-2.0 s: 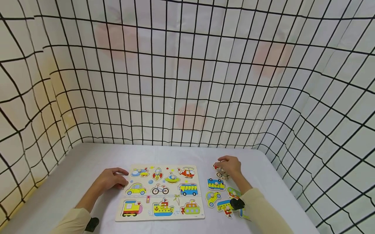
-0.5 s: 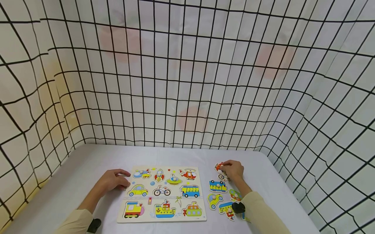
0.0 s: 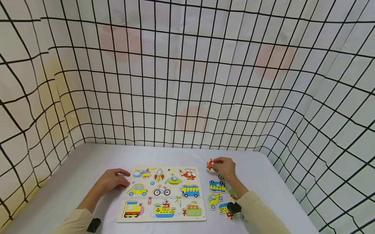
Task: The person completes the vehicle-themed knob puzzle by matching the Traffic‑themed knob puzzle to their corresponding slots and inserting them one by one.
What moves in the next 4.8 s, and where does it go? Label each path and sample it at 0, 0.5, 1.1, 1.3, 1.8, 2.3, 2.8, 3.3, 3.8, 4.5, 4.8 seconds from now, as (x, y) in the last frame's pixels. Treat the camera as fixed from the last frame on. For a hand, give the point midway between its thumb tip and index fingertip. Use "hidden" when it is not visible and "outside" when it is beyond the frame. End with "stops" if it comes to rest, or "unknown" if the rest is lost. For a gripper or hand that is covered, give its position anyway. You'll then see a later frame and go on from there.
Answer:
red helicopter puzzle piece: (212, 165) (197, 171) (188, 175) stops
right hand: (215, 163) (200, 169) (191, 174) (191, 174) (191, 175) (192, 173) (191, 172) (190, 172) (190, 172) (195, 173) (203, 177)

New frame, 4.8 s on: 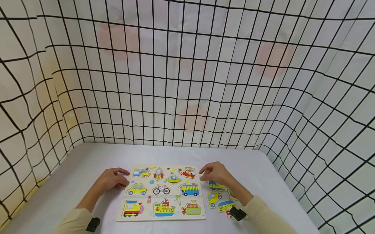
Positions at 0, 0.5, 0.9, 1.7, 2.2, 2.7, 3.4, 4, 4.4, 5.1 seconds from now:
yellow car puzzle piece: (214, 198) (214, 198) (213, 199) (213, 199) (206, 192) (182, 188) (157, 188) (137, 189) stops
right hand: (203, 176) (214, 186) (214, 194) (215, 196) (208, 188) (186, 185) (160, 186) (144, 187) (141, 188) (140, 188)

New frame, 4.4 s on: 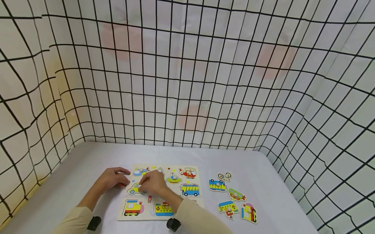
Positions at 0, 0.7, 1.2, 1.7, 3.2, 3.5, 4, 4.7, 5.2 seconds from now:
right hand: (142, 187) (141, 187) (143, 186) (156, 178) (222, 168) (227, 171) (229, 176) (228, 175) (224, 171)

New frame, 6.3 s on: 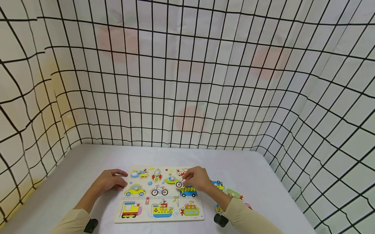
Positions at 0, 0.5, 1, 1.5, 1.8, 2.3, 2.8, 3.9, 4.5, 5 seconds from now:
bicycle puzzle piece: (183, 183) (172, 192) (171, 192) (170, 193) (169, 191) (169, 192) (169, 193) (159, 191) stops
right hand: (186, 181) (174, 189) (174, 189) (174, 189) (172, 189) (172, 190) (172, 190) (161, 190) (160, 190) (166, 186)

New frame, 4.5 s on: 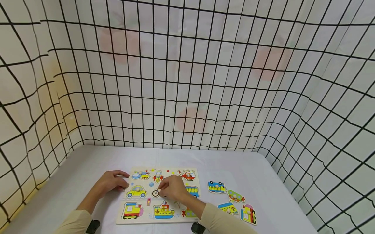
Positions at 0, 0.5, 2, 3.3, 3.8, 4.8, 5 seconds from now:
blue bus puzzle piece: (217, 187) (217, 187) (217, 187) (214, 186) (202, 186) (192, 186) (193, 186)
right hand: (161, 191) (167, 187) (217, 181) (216, 185) (205, 185) (196, 184) (196, 184)

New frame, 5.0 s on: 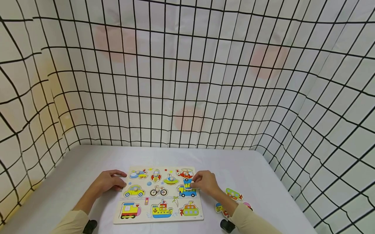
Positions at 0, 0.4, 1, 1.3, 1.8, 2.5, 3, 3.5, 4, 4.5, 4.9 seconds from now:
right hand: (194, 183) (193, 182) (193, 181) (193, 181) (194, 182) (192, 185) (189, 189) (189, 189) (190, 189) (199, 180) (211, 176)

